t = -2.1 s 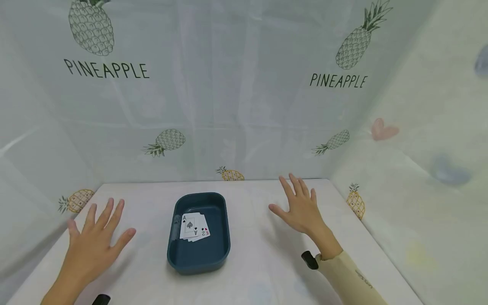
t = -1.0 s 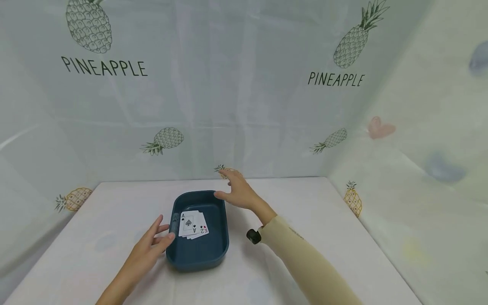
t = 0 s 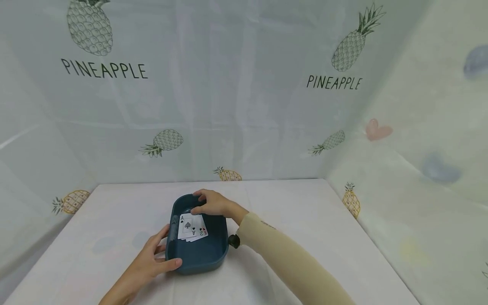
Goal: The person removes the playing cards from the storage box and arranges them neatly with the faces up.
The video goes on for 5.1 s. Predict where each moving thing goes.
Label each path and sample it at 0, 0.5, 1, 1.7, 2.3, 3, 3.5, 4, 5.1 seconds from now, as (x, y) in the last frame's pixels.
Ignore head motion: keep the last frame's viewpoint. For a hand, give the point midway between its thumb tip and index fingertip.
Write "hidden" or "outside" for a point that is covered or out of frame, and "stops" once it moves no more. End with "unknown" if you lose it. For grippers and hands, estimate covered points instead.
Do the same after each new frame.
ace of spades playing card: (188, 225) (188, 225) (188, 225) (186, 225) (188, 223) (190, 222) (191, 221) (190, 219) (205, 212)
right hand: (190, 205) (188, 218) (184, 222) (184, 227) (186, 226) (190, 225) (190, 224) (190, 222) (205, 215)

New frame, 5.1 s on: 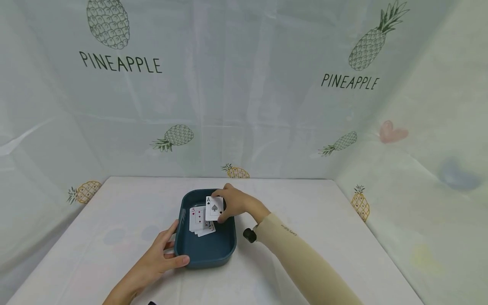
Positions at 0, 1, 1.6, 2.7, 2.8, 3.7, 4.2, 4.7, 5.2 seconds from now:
ace of spades playing card: (214, 208) (237, 203) (247, 205) (253, 210) stops
right hand: (214, 212) (238, 206) (248, 208) (254, 213) (255, 214) (255, 216) (255, 216) (255, 216) (255, 211)

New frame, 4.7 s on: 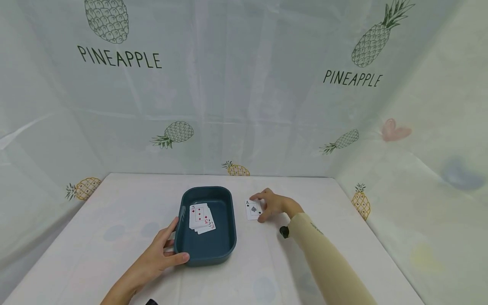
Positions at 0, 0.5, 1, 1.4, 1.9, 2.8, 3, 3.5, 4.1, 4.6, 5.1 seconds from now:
right hand: (256, 214) (255, 209) (243, 195) (221, 192) (205, 205) (197, 215) stops

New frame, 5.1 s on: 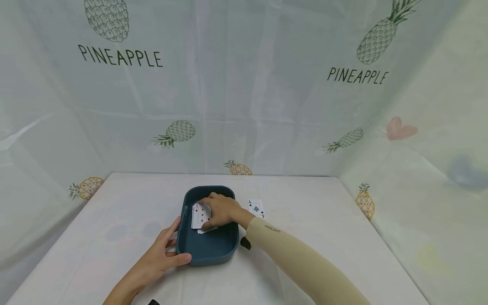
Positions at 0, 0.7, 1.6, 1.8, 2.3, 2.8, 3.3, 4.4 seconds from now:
red diamonds number playing card: (202, 216) (202, 217) (203, 217) (204, 218) (205, 217) (206, 216) (211, 211) (266, 203)
right hand: (199, 218) (200, 220) (203, 225) (203, 225) (204, 224) (204, 222) (208, 215) (267, 207)

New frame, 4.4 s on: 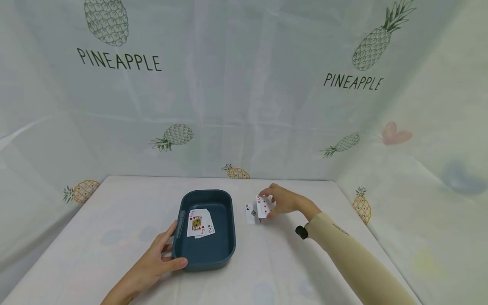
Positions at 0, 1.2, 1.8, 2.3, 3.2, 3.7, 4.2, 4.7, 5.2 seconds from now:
right hand: (265, 210) (270, 217) (270, 216) (269, 217) (269, 215) (269, 209) (238, 197) (208, 205) (197, 211)

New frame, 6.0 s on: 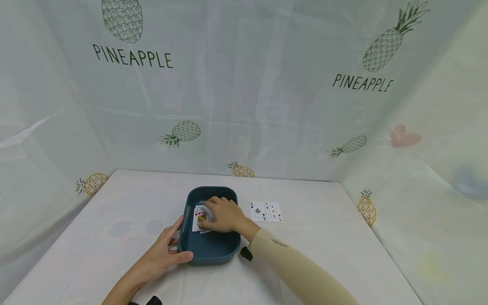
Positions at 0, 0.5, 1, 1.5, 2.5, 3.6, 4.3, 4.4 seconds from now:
jack of hearts playing card: (202, 219) (202, 218) (202, 219) (203, 219) (202, 221) (202, 217) (228, 207) (233, 208)
right hand: (200, 216) (201, 223) (201, 225) (201, 224) (201, 224) (200, 219) (228, 210) (234, 211)

